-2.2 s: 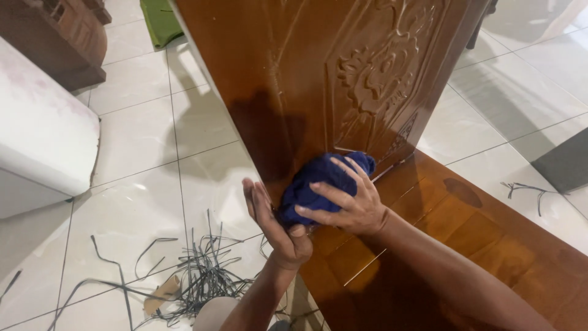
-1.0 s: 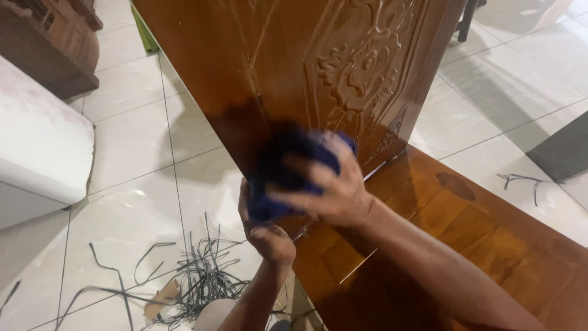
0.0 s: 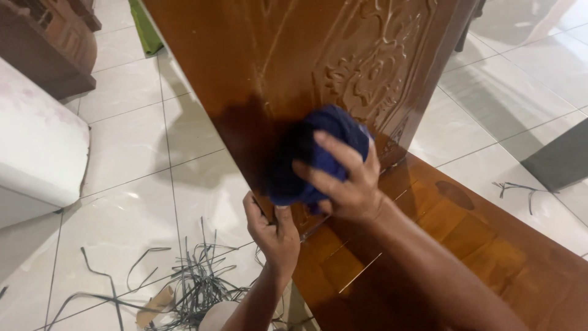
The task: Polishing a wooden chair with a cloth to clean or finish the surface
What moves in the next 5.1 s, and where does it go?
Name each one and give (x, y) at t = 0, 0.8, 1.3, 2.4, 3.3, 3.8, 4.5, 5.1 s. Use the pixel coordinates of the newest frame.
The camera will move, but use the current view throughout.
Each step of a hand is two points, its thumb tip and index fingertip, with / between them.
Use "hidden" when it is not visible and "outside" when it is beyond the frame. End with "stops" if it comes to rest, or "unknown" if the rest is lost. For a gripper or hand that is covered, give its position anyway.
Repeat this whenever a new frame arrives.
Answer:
dark blue cloth: (320, 156) (366, 119) (373, 127) (390, 92) (337, 118) (340, 94) (358, 63) (365, 99)
left hand: (282, 202)/(271, 187) (277, 200)/(269, 188) (288, 196)/(265, 185) (285, 195)/(262, 185) (267, 204)/(263, 188) (272, 206)/(265, 189) (276, 205)/(264, 189) (283, 200)/(264, 188)
right hand: (310, 202)/(296, 165) (357, 130)/(373, 93) (366, 134)/(378, 103) (388, 88)/(401, 57) (320, 127)/(315, 107) (308, 102)/(315, 87) (362, 76)/(366, 25) (352, 108)/(364, 75)

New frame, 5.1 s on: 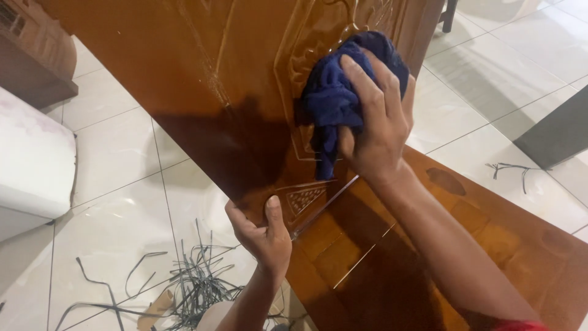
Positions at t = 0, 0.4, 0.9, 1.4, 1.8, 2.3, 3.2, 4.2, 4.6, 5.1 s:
dark blue cloth: (349, 90) (373, 55) (387, 59) (357, 94) (273, 163) (235, 149) (351, 201) (335, 202) (318, 163) (368, 79)
left hand: (270, 200)/(249, 188) (268, 200)/(245, 187) (264, 199)/(242, 186) (267, 198)/(239, 187) (242, 206)/(243, 189) (242, 209)/(256, 204) (248, 195)/(246, 187) (241, 209)/(240, 197) (246, 214)/(239, 192) unknown
right hand: (335, 100)/(346, 63) (376, 75)/(384, 11) (387, 71)/(410, 11) (351, 110)/(367, 66) (260, 210)/(229, 175) (185, 174)/(174, 164) (347, 209)/(338, 186) (339, 214)/(331, 183) (313, 180)/(316, 147) (356, 93)/(394, 49)

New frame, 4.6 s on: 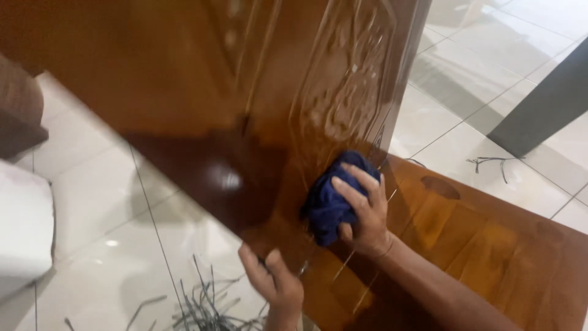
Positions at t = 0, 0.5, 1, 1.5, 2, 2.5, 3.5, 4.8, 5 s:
dark blue cloth: (338, 196) (380, 114) outside outside outside outside outside (335, 194) (342, 195)
right hand: (334, 212)/(334, 180) (369, 127)/(401, 86) (459, 5)/outside outside outside outside (427, 16)/outside (303, 221)/(303, 200) (308, 217)/(314, 194)

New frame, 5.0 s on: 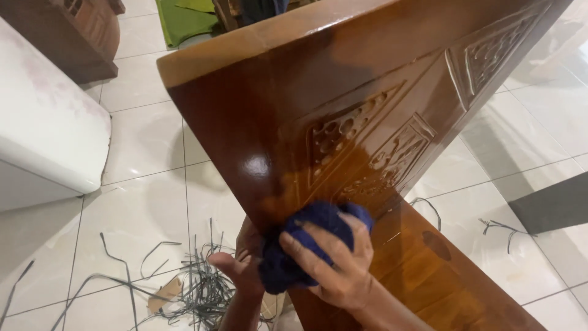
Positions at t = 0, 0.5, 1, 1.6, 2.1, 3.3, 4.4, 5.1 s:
dark blue cloth: (308, 244) (288, 225) (326, 253) (413, 220) (373, 231) (336, 281) (523, 309) outside
left hand: (207, 265)/(265, 203) outside/(251, 286) (239, 306)/(231, 280) (271, 261)/(277, 270) (295, 259)/(295, 259) (288, 274)/(278, 265) outside/(364, 307) outside
right hand: (278, 251)/(284, 239) (236, 238)/(232, 239) (313, 270)/(302, 259) (405, 229)/(399, 206) (368, 241)/(374, 211) (319, 294)/(317, 276) (512, 312)/(530, 298) outside

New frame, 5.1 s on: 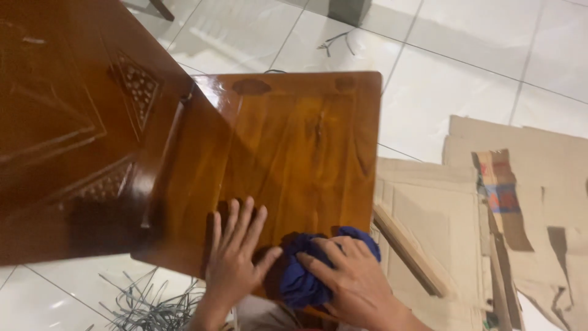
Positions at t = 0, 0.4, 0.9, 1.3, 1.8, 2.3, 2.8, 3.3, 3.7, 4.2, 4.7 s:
dark blue cloth: (317, 267) outside (382, 221) (375, 202) outside outside outside outside (338, 330) outside outside
left hand: (278, 250)/(262, 209) (279, 258)/(270, 227) (285, 255)/(278, 224) (281, 252)/(276, 223) (276, 258)/(268, 227) (273, 266)/(265, 230) (275, 269)/(271, 233) (270, 273)/(265, 238) outside outside outside
right hand: (324, 291)/(301, 254) outside/(317, 316) (369, 217)/(388, 192) (366, 199)/(378, 176) outside/(349, 316) outside/(274, 330) outside outside/(293, 323) outside/(345, 316) outside outside

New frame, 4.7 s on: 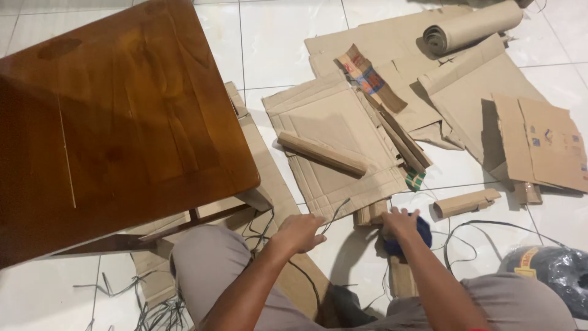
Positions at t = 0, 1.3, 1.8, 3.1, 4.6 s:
flat creased cardboard sheet: (333, 147) (342, 149) (414, 136) (417, 143) (415, 160)
long folded cardboard strip: (322, 154) (322, 154) (405, 135) (423, 130) (423, 130)
left hand: (323, 237)/(322, 224) (308, 238)/(309, 225) (318, 236)/(319, 221) (314, 231)/(313, 219) (305, 214)/(305, 203)
right hand: (383, 231)/(381, 217) (358, 203)/(362, 201) (416, 197)/(417, 193) (381, 219)/(384, 226) (308, 229)/(327, 201)

